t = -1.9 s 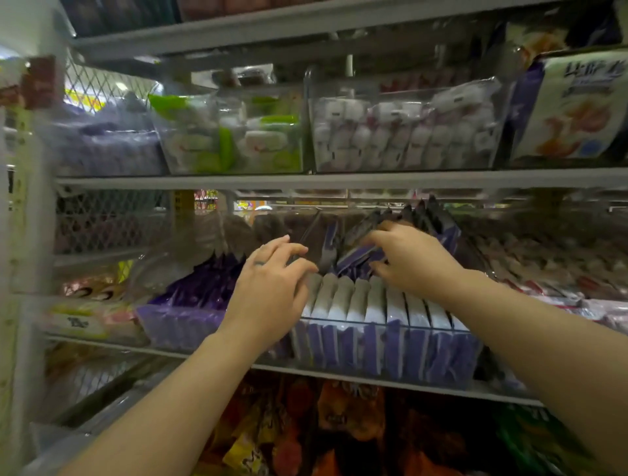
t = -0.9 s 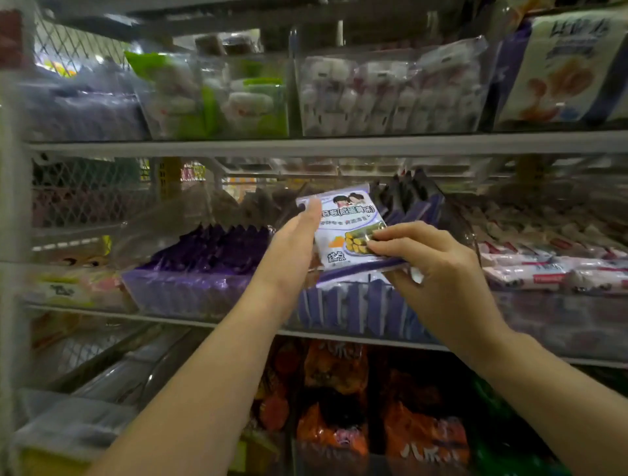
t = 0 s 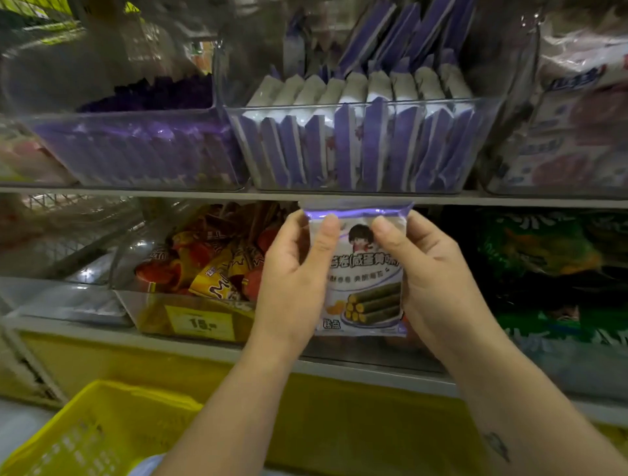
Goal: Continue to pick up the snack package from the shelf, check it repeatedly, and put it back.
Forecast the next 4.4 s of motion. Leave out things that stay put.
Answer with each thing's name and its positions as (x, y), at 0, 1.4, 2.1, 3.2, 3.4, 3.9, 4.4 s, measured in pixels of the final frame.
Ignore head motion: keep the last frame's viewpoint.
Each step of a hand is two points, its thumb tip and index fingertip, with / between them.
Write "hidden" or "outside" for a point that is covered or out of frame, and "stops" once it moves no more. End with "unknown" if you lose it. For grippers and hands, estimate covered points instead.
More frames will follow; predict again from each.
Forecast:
purple and white seaweed roll snack packet: (357, 267) (344, 295) (384, 249) (360, 283) (352, 286) (350, 277) (334, 257)
left hand: (341, 218)/(347, 216) (292, 227)/(326, 232) (343, 314)/(352, 250) (348, 287)/(369, 241) (347, 271)/(356, 235) (354, 276)/(344, 222) (302, 253)/(298, 227)
right hand: (373, 221)/(357, 211) (359, 282)/(334, 295) (410, 228)/(368, 240) (374, 274)/(372, 221) (366, 289)/(370, 227) (349, 290)/(344, 219) (395, 256)/(398, 236)

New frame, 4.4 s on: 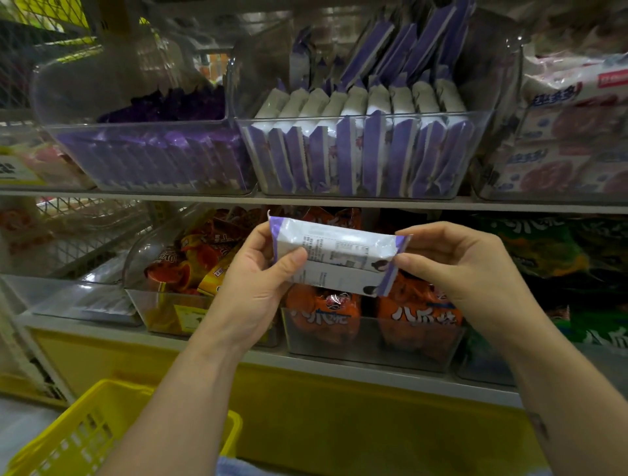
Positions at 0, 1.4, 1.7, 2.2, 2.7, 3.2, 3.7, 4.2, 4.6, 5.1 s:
purple and white seaweed roll snack packet: (336, 257) (370, 263) (362, 266) (358, 263) (368, 258) (361, 204) (291, 21) (242, 19) (283, 14) (301, 44)
left hand: (306, 254)/(302, 230) (346, 258)/(327, 236) (354, 270)/(325, 242) (325, 251)/(320, 247) (366, 291)/(340, 238) (359, 261)/(310, 149) (298, 48)/outside (247, 10)/outside (285, 23)/(287, 5) (292, 70)/(292, 63)
right hand: (393, 257)/(395, 238) (381, 253)/(371, 234) (355, 266)/(361, 242) (352, 270)/(354, 241) (370, 264)/(370, 235) (391, 181)/(374, 167) (318, 11)/(293, 31) (309, 30)/(297, 20) (310, 68)/(285, 55) (319, 64)/(293, 56)

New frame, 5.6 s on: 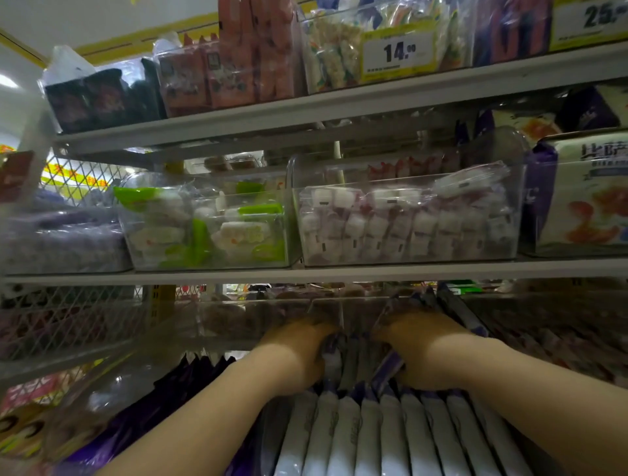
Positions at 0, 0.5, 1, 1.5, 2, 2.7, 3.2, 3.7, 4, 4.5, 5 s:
purple and white seaweed roll snack packet: (389, 361) (389, 349) (403, 457) outside outside outside outside outside outside outside outside
left hand: (324, 357)/(343, 327) (331, 352)/(349, 327) (395, 416)/(421, 441) outside outside outside outside outside outside outside outside
right hand: (394, 366)/(368, 340) (398, 336)/(387, 334) outside outside outside outside outside outside outside outside outside

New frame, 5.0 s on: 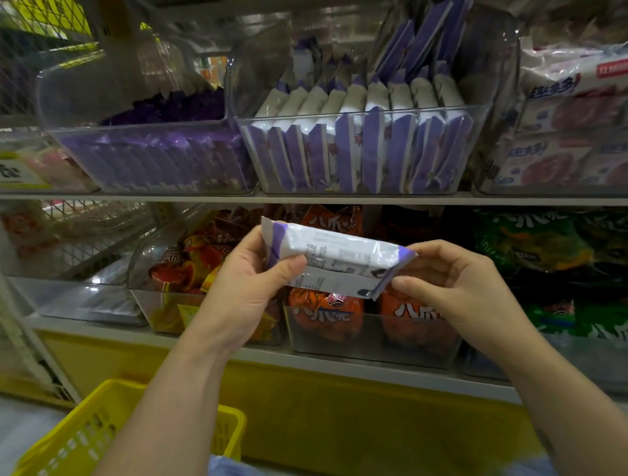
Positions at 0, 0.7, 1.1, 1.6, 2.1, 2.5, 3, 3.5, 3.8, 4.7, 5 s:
purple and white seaweed roll snack packet: (334, 261) (348, 270) (379, 317) (387, 273) (377, 278) (384, 272) (411, 200) (315, 37) (247, 35) (295, 27) (299, 19)
left hand: (313, 257)/(304, 231) (312, 249)/(317, 234) (361, 270)/(355, 234) (385, 296)/(349, 216) (355, 264)/(346, 240) (371, 290)/(352, 223) (415, 248)/(371, 135) (292, 56)/outside (237, 25)/outside (291, 51)/(296, 39) (295, 58)/(320, 12)
right hand: (388, 284)/(393, 255) (412, 252)/(407, 259) (380, 287)/(337, 296) (393, 254)/(365, 234) (377, 257)/(358, 231) (390, 254)/(360, 230) (427, 179)/(396, 154) (343, 42)/(322, 34) (323, 23)/(317, 25) (311, 51)/(304, 49) (312, 79)/(305, 83)

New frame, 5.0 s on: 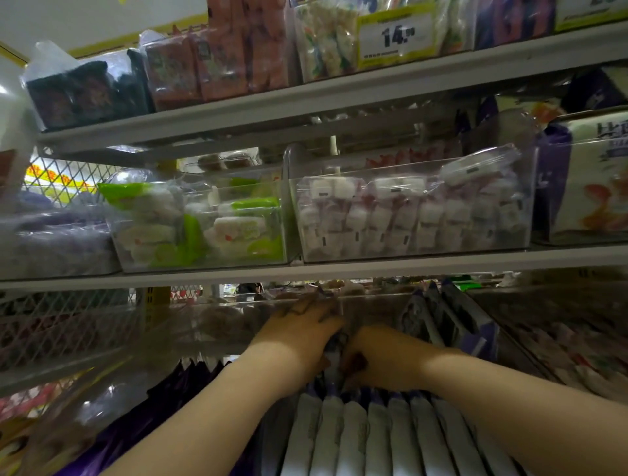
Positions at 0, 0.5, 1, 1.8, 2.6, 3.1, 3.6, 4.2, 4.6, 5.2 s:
purple and white seaweed roll snack packet: (328, 312) (320, 315) (319, 330) (318, 362) stops
purple and white seaweed roll snack packet: hidden hidden (361, 338) outside outside outside outside outside outside outside
left hand: (325, 351)/(347, 308) (325, 345)/(346, 331) (331, 345)/(348, 335) outside outside outside outside outside outside outside
right hand: (344, 376)/(335, 376) (344, 376)/(338, 384) (374, 301)/(372, 310) outside outside outside outside outside outside outside

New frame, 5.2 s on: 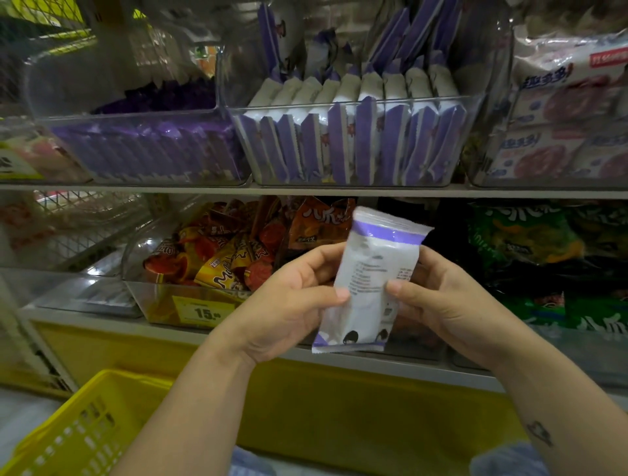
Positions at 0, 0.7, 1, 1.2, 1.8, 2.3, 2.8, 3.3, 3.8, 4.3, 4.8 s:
purple and white seaweed roll snack packet: (371, 281) (347, 281) (326, 256) (329, 254) (384, 310) (386, 264) (389, 263) (385, 272) (375, 202) outside outside
left hand: (350, 294)/(365, 250) (334, 270)/(339, 245) (287, 251)/(296, 222) (290, 248)/(299, 225) (355, 267)/(363, 230) (388, 296)/(336, 207) (370, 273)/(336, 211) (353, 253)/(346, 235) (351, 164)/(339, 128) outside outside
right hand: (388, 292)/(376, 247) (370, 312)/(364, 256) (398, 281)/(392, 276) (402, 266)/(398, 272) (377, 281)/(342, 272) (386, 247)/(363, 230) (395, 248)/(361, 229) (388, 256)/(351, 244) (365, 184)/(361, 127) outside/(311, 6) (322, 26)/(314, 22)

